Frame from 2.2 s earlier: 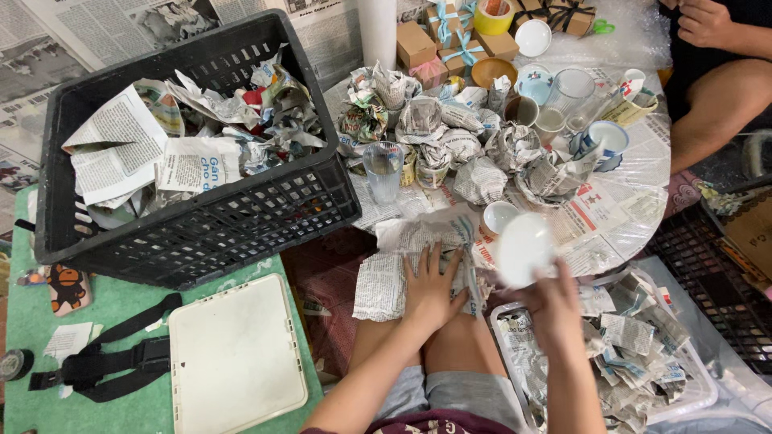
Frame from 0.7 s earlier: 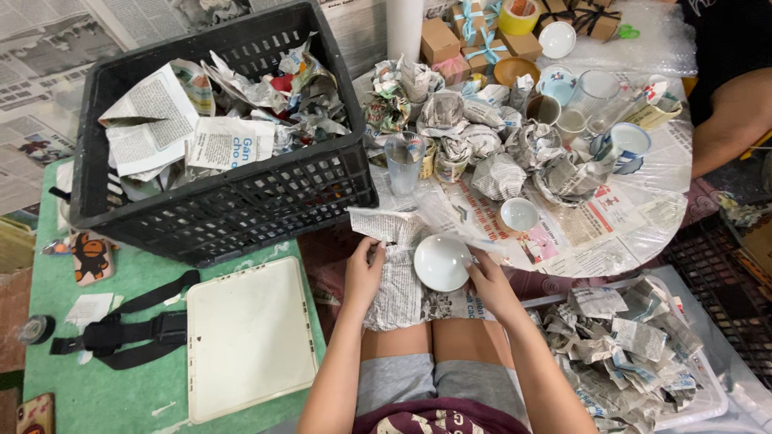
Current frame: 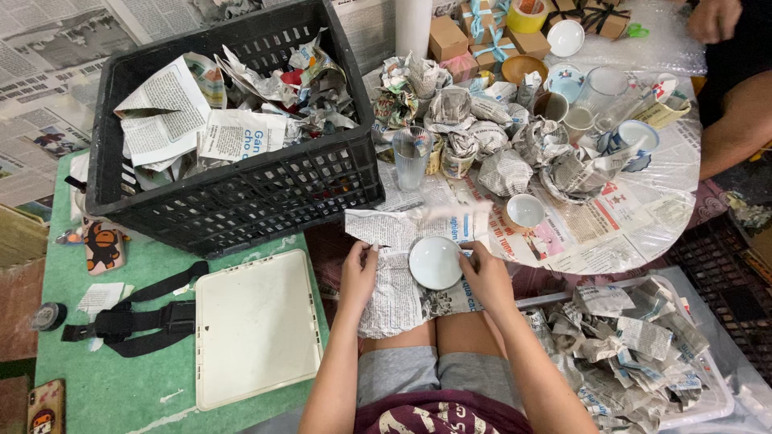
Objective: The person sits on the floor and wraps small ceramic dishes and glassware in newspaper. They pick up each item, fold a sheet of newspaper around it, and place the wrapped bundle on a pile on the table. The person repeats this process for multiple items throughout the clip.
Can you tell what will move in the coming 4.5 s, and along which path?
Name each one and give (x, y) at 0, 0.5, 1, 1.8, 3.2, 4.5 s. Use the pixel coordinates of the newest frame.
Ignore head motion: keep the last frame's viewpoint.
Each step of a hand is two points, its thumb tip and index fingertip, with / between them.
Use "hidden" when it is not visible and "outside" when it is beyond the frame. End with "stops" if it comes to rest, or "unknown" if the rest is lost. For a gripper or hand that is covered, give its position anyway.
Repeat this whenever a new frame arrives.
wrinkled torn newspaper sheet: (405, 265) (406, 260) (408, 262) (444, 253) (429, 241) (439, 248)
left hand: (376, 246)/(375, 250) (366, 249)/(373, 241) (396, 278)/(391, 256) (440, 285)/(446, 270) (432, 272)/(431, 268) (447, 293)/(441, 265)
right hand: (460, 257)/(464, 248) (464, 258)/(464, 246) (463, 257)/(464, 246) (478, 274)/(473, 269) (441, 297)/(439, 265) (450, 275)/(456, 261)

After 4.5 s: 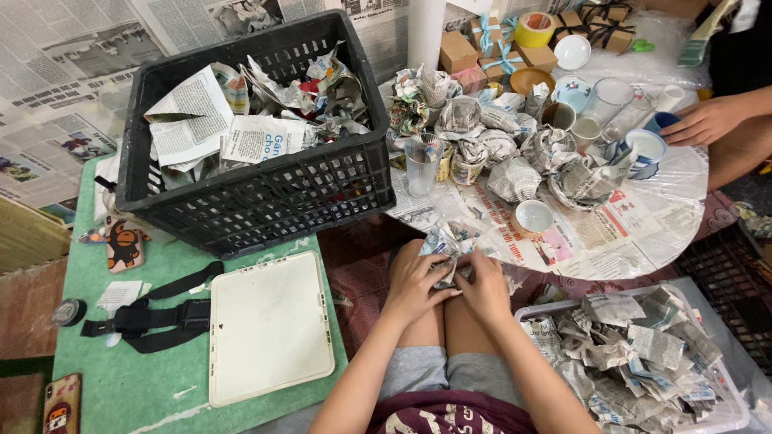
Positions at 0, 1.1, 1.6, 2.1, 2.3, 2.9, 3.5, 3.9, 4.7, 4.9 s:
wrinkled torn newspaper sheet: (448, 250) (442, 256) (445, 267) (446, 261) (445, 261) (446, 257) (457, 242) (483, 222) (496, 139) (493, 134)
left hand: (455, 293)/(449, 266) (445, 279)/(446, 269) (442, 268)/(441, 239) (441, 270)/(442, 256) (441, 269)/(442, 245) (435, 265)/(436, 244) (442, 220)/(450, 216) (465, 199)/(471, 198) (490, 175)/(484, 154) (489, 180)/(484, 160)
right hand: (458, 276)/(464, 263) (458, 273)/(446, 257) (453, 277)/(456, 259) (455, 283)/(452, 264) (450, 298)/(452, 264) (459, 284)/(442, 262) (472, 255)/(471, 245) (500, 223)/(497, 211) (511, 132)/(521, 126) (506, 131)/(514, 122)

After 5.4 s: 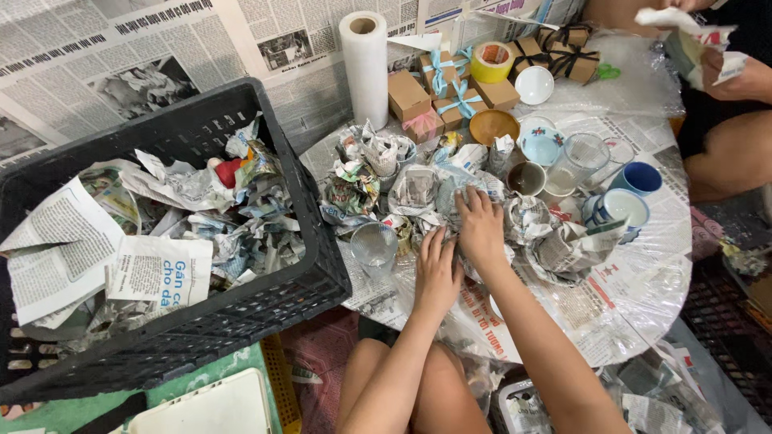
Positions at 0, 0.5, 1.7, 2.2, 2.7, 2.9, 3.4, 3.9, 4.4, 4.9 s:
small brown cup with white interior: (509, 303) (509, 303) (446, 288) stops
newspaper piece with large blue headline: (159, 271) (159, 271) (159, 271) (159, 271) (159, 271) (124, 275) (182, 228) (186, 191) (225, 215) (211, 232)
left hand: (458, 264)/(452, 240) (459, 266)/(458, 245) (428, 282)/(425, 282) (368, 315)/(373, 288) (254, 267)/(246, 231) (222, 276)/(198, 213) (184, 211)/(189, 187) (95, 209)/(117, 198) (191, 232)/(194, 231) (210, 241)/(194, 233)
right hand: (464, 220)/(460, 193) (534, 227)/(543, 199) (463, 295)/(468, 289) (453, 271)/(463, 254) (271, 236)/(253, 217) (273, 245)/(249, 215) (226, 246)/(216, 188) (277, 154)/(271, 144) (248, 260)/(259, 238) (228, 237)/(223, 212)

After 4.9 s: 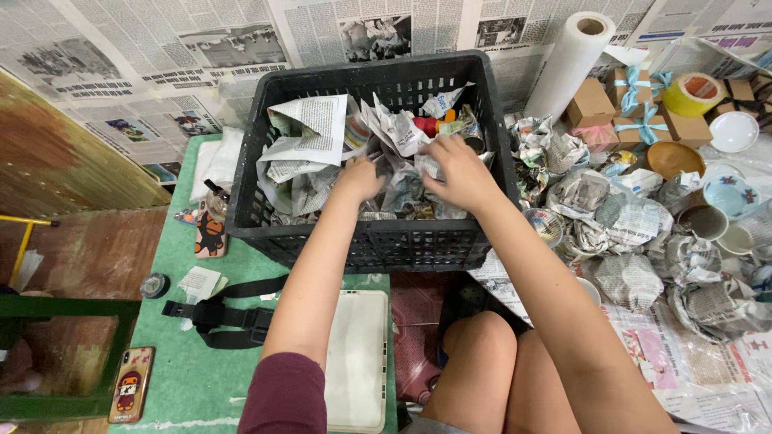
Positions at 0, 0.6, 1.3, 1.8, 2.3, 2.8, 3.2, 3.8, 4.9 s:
small brown cup with white interior: (589, 291) (589, 291) (589, 291) (589, 291) (589, 291) (589, 291) (589, 291) (589, 291) (606, 298)
newspaper piece with large blue headline: (422, 172) (433, 176) (449, 181) stops
newspaper sheet with photo and blue lettering: hidden (424, 167) (579, 256) (593, 301) (580, 336) (619, 356) (579, 371) (559, 386) (552, 385)
left hand: (384, 180)/(370, 169) (415, 177)/(391, 156) (549, 300)/(534, 285) (579, 340)/(560, 338) (575, 347)/(552, 345) (548, 322)/(544, 302) (494, 298)/(481, 292) (587, 401)/(582, 354) (588, 412)/(589, 362)
right hand: (424, 181)/(425, 159) (419, 198)/(433, 121) (606, 269)/(585, 253) (563, 365)/(583, 325) (618, 391)/(622, 372) (686, 378)/(676, 375) (678, 386)/(684, 385) (634, 398)/(640, 385) (622, 302)/(629, 297)

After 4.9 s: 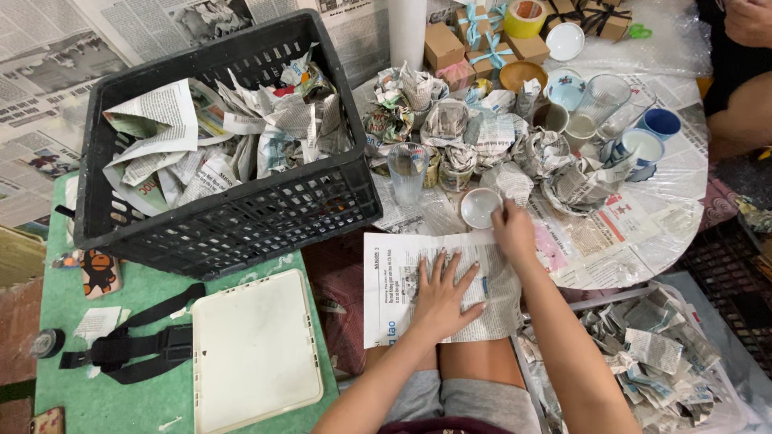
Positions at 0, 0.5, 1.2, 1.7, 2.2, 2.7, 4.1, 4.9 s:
small brown cup with white interior: (480, 209) (459, 275) (452, 287) (429, 292) (437, 300) (440, 302) hidden hidden
newspaper sheet with photo and blue lettering: (437, 287) (412, 290) (418, 293) (408, 303) (438, 307) (460, 298) (434, 294) (431, 285)
left hand: (483, 305)/(474, 263) (480, 311)/(477, 269) (393, 282)/(348, 256) (376, 288)/(375, 287) (414, 304)/(419, 290) (431, 296)/(422, 290) (427, 334)/(424, 293) (435, 309)/(425, 292)
right hand: (496, 208)/(502, 203) (476, 268)/(475, 244) (469, 277)/(472, 266) (447, 278)/(446, 264) (450, 281)/(451, 266) (488, 298)/(520, 277) (445, 313)/(446, 302) (434, 322)/(437, 302)

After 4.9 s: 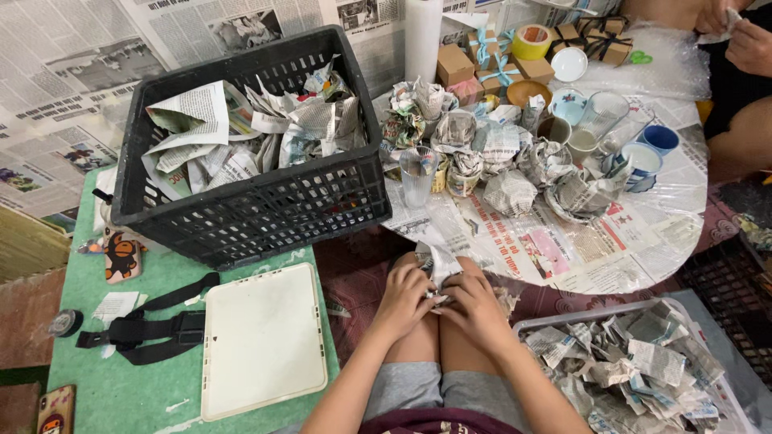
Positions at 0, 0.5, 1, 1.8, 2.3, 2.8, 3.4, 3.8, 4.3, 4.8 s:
newspaper sheet with photo and blue lettering: (438, 270) (435, 268) (441, 268) (444, 284) (444, 281) (452, 276) (453, 271) (447, 271) (448, 268) (439, 285)
left hand: (440, 300)/(431, 285) (442, 301)/(413, 243) (453, 263)/(436, 241) (432, 298)/(439, 275) (433, 298)/(439, 283) (440, 281)/(441, 283) (451, 281)/(444, 286) (465, 283)/(445, 291) (474, 277)/(451, 273) (448, 268)/(447, 247)
right hand: (440, 310)/(443, 291) (440, 307)/(446, 296) (443, 315)/(447, 306) (442, 311)/(445, 287) (444, 316)/(442, 307) (433, 319)/(442, 298) (442, 313)/(439, 304) (445, 317)/(443, 314) (442, 314)/(440, 308) (442, 315)/(435, 308)

